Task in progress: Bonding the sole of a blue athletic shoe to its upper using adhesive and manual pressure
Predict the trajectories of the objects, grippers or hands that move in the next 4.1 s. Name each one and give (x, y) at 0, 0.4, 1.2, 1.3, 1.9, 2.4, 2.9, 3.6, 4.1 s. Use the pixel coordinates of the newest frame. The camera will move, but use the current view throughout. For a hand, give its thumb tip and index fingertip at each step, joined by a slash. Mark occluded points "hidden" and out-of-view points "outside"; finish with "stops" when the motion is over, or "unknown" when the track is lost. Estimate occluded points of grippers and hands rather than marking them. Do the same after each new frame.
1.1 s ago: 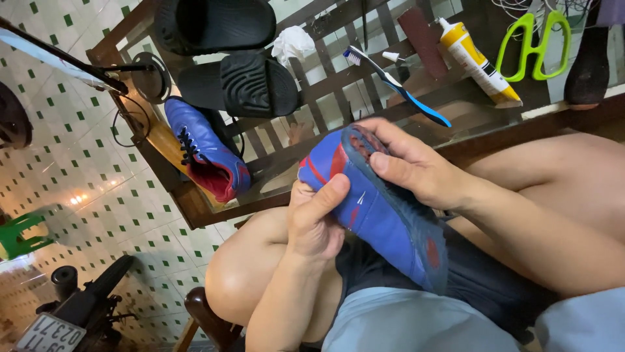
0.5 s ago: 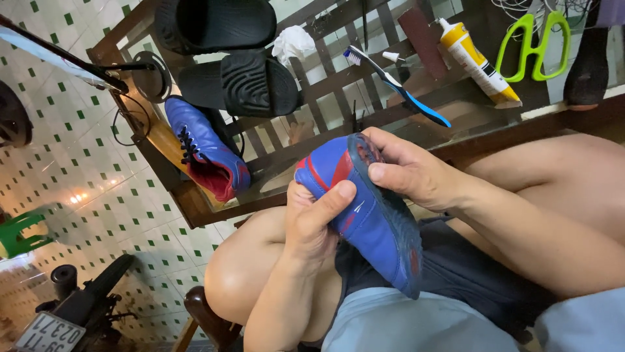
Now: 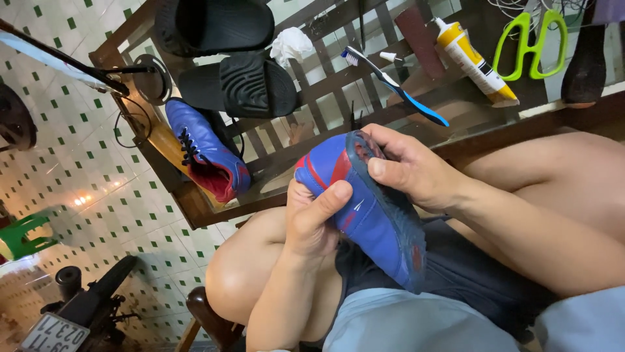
blue athletic shoe with red trim: (365, 207) (364, 207) (355, 183) (352, 182) (341, 186) (309, 173) (367, 164) (373, 145) (372, 142)
left hand: (343, 192)/(345, 169) (352, 201)/(352, 174) (368, 227)/(361, 190) (373, 224)/(343, 158) (364, 229)/(323, 183) (296, 240)/(243, 204) (382, 255)/(300, 221) (383, 204)/(333, 149) (366, 200)/(334, 156)
right hand: (364, 165)/(350, 158) (370, 173)/(358, 163) (390, 212)/(354, 146) (384, 212)/(358, 141) (364, 216)/(351, 144) (375, 181)/(398, 173) (406, 178)/(370, 152) (379, 195)/(378, 124) (385, 177)/(379, 103)

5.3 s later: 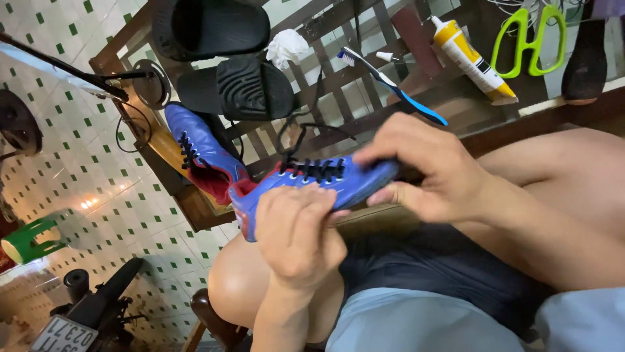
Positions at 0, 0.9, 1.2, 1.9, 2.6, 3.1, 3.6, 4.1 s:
blue athletic shoe with red trim: (312, 188) (337, 180) (344, 176) (365, 167) (390, 172) (392, 166) (335, 139) (364, 125)
left hand: (340, 202)/(332, 197) (356, 206)/(344, 198) (363, 207)/(351, 202) (366, 212)/(358, 201) (336, 240)/(334, 221) (364, 241)/(351, 219) (211, 232)/(225, 209) (245, 221)/(249, 194)
right hand: (374, 197)/(360, 162) (384, 228)/(377, 194) (384, 218)/(389, 199) (387, 217)/(389, 201) (378, 206)/(373, 179) (382, 199)/(367, 184) (387, 163)/(390, 57) (429, 159)/(444, 25)

